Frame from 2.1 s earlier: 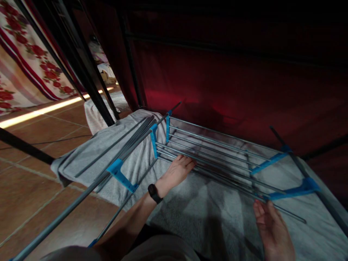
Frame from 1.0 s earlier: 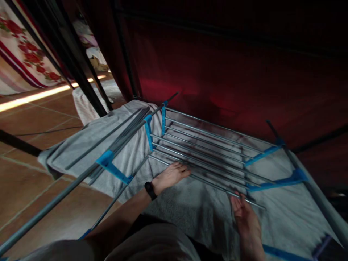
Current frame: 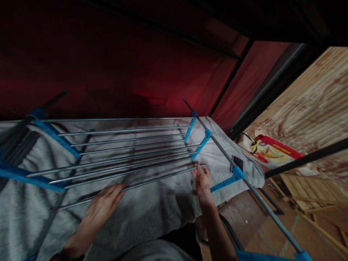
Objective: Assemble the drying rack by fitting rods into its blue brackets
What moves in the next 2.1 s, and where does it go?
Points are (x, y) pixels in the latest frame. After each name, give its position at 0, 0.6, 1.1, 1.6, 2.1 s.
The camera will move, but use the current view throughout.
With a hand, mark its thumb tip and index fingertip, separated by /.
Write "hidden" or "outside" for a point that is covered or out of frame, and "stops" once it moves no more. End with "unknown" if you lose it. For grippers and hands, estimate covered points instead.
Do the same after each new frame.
left hand: (123, 192)/(125, 188) (124, 192)/(126, 188) (123, 193)/(123, 189) (120, 193)/(122, 186) (125, 189)/(130, 183)
right hand: (198, 167)/(203, 168) (197, 166)/(199, 167) (198, 165)/(199, 169) (197, 163)/(199, 165) (191, 167)/(191, 166)

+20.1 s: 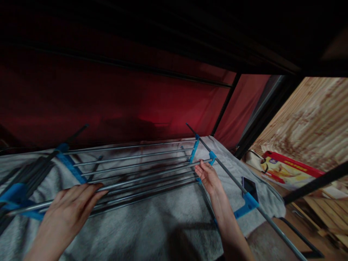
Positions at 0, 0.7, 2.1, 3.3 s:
silver metal rod: (142, 178) (137, 180) (145, 185) (136, 183)
left hand: (96, 200)/(103, 191) (98, 200)/(103, 191) (104, 200)/(105, 197) (95, 204)/(101, 194)

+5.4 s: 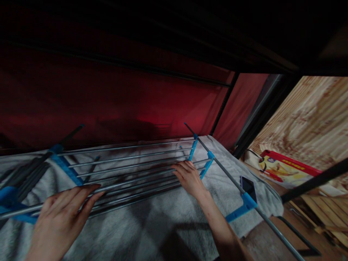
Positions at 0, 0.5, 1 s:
silver metal rod: (142, 179) (136, 184) (137, 185)
right hand: (174, 172)/(169, 168) (166, 180)/(161, 173) (165, 184)/(162, 174)

